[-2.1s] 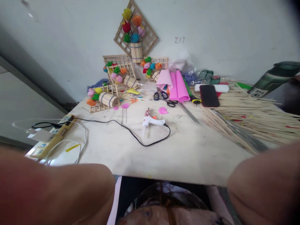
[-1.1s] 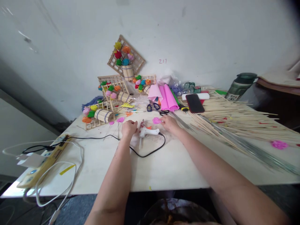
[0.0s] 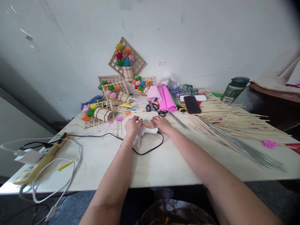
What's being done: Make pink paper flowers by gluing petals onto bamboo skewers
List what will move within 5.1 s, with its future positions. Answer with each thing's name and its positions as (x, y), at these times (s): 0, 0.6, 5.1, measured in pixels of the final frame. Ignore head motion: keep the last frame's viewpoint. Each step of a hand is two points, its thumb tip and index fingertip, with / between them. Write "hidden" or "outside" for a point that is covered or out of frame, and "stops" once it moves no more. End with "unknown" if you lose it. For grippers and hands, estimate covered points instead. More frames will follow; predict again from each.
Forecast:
left hand: (141, 119)/(139, 118) (139, 115)/(139, 120) (147, 115)/(148, 118)
right hand: (153, 123)/(151, 121) (155, 119)/(156, 120) (160, 119)/(158, 118)

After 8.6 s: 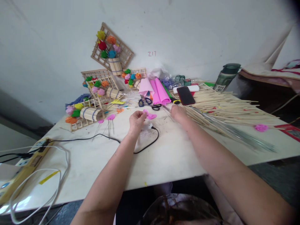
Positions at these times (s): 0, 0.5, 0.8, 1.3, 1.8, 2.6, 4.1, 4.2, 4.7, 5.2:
pink paper petal: (145, 112) (146, 113) (146, 112) (145, 112) (147, 110) (149, 111) (145, 109) (145, 109) (140, 108) (137, 107)
thin bamboo skewer: hidden hidden hidden (164, 108) (155, 111) (156, 110) (150, 122) stops
left hand: (147, 112)/(145, 116) (148, 112)/(146, 115) (148, 112)/(146, 116) (147, 111)/(145, 115) (149, 111)/(148, 114) (150, 112)/(149, 116) (147, 110)/(146, 113) (146, 109)/(145, 113) (141, 109)/(141, 110) (139, 109)/(139, 109)
right hand: (170, 111)/(172, 110) (170, 113)/(170, 112) (174, 112)/(173, 111) (169, 112)/(167, 113) (151, 116)/(149, 115) (156, 110)/(155, 113) (150, 115)/(150, 120) (150, 117)/(148, 121) (149, 120)/(150, 120) (147, 123)/(150, 125)

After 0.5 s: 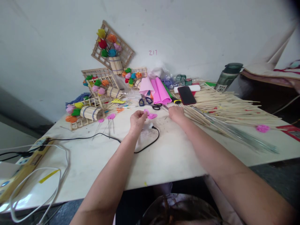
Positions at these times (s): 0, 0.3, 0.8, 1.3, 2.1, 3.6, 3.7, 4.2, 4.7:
pink paper petal: (146, 112) (146, 112) (146, 111) (148, 110) (150, 111) (146, 108) (146, 108) (140, 107) (138, 106)
thin bamboo skewer: hidden hidden (165, 107) (156, 111) (157, 110) (150, 121) stops
left hand: (149, 111)/(146, 115) (149, 111)/(146, 115) (148, 111)/(145, 114) (150, 110)/(148, 114) (150, 111)/(150, 116) (147, 109)/(147, 113) (146, 109)/(146, 112) (142, 108)/(142, 109) (139, 108)/(140, 109)
right hand: (171, 113)/(170, 112) (174, 111)/(174, 111) (170, 112)/(168, 112) (152, 116)/(150, 115) (157, 109)/(156, 112) (151, 115)/(151, 120) (151, 116)/(149, 120) (149, 119)/(151, 120) (148, 123)/(150, 124)

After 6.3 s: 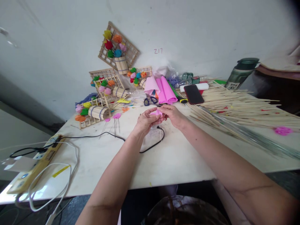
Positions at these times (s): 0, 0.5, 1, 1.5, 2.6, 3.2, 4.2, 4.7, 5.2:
white hot glue gun: (151, 128) (151, 128) hidden hidden (145, 126) (153, 115) (154, 107) stops
pink paper petal: (158, 112) (160, 115) (162, 112) (160, 113) (120, 101) (126, 106) (140, 107) stops
thin bamboo skewer: (159, 126) (159, 130) (158, 132) (157, 132) (127, 116) (135, 120) (143, 122) stops
left hand: (161, 116)/(158, 109) (163, 117)/(161, 118) (163, 116)/(161, 118) (163, 115)/(162, 118) (124, 103)/(124, 104) (130, 108)/(129, 108) (141, 110)/(141, 111) stops
right hand: (158, 109)/(160, 113) (157, 109)/(163, 114) (163, 103)/(163, 112) (159, 109)/(163, 114) (146, 129)/(146, 120) (155, 119)/(155, 113) (155, 112)/(156, 117) stops

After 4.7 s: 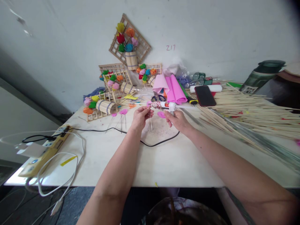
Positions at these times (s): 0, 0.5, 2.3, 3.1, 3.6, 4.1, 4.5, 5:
white hot glue gun: (165, 106) (165, 106) hidden (157, 123) stops
pink paper petal: (149, 104) (149, 104) (143, 101) (139, 98) (143, 99) (141, 99) (137, 99) (142, 97)
thin bamboo skewer: (151, 120) (151, 120) (147, 118) (144, 115) (147, 117) (146, 115) (143, 115) (148, 112)
left hand: (150, 107)/(150, 109) (151, 108)/(151, 109) (145, 105)/(144, 106) (142, 102)/(141, 103) (145, 103)/(145, 105) (143, 102)/(143, 103) (140, 100)/(140, 102) (145, 99)/(145, 101)

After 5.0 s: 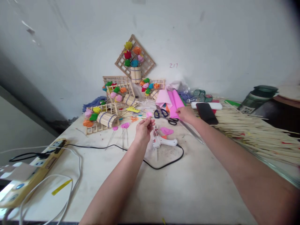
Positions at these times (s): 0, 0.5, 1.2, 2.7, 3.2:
pink paper petal: (149, 115) (156, 113) (162, 116) (165, 118) (170, 118)
thin bamboo skewer: (155, 131) (161, 131) (164, 134) (168, 137) (172, 136)
left hand: (152, 117)/(151, 118) (159, 116)/(157, 118) (165, 119)/(163, 121) (168, 121)/(167, 124) (173, 121)/(171, 123)
right hand: (179, 114)/(176, 113) (171, 131)/(168, 131) (170, 120)/(167, 120) (193, 127)/(193, 126) (195, 127)/(193, 127)

